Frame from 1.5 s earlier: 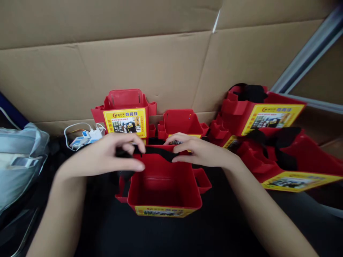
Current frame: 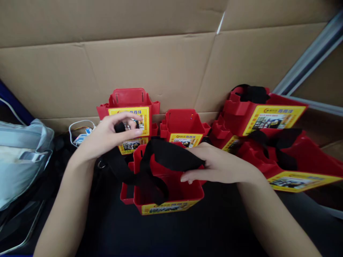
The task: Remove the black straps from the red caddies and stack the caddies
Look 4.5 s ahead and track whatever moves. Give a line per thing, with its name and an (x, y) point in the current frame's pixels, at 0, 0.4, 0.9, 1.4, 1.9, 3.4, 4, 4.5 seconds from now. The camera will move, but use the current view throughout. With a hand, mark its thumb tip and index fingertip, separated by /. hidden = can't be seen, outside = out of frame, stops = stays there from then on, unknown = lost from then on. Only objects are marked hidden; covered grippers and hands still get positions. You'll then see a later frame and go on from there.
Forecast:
black strap: (147, 158) (168, 170) (162, 168) (160, 164) (164, 172) (168, 197) (160, 196) (162, 196)
left hand: (141, 130)/(141, 121) (164, 182)/(160, 176) (131, 172)/(124, 166) (145, 159)/(136, 164) (139, 155)/(124, 167) (136, 143)/(141, 145) (133, 151)/(141, 155) (120, 154)/(123, 152)
right hand: (182, 177)/(179, 175) (182, 170)/(183, 178) (201, 169)/(201, 176) (164, 163)/(171, 172) (163, 167)/(155, 150) (154, 162)/(160, 171) (143, 160)/(149, 167) (167, 144)/(161, 147)

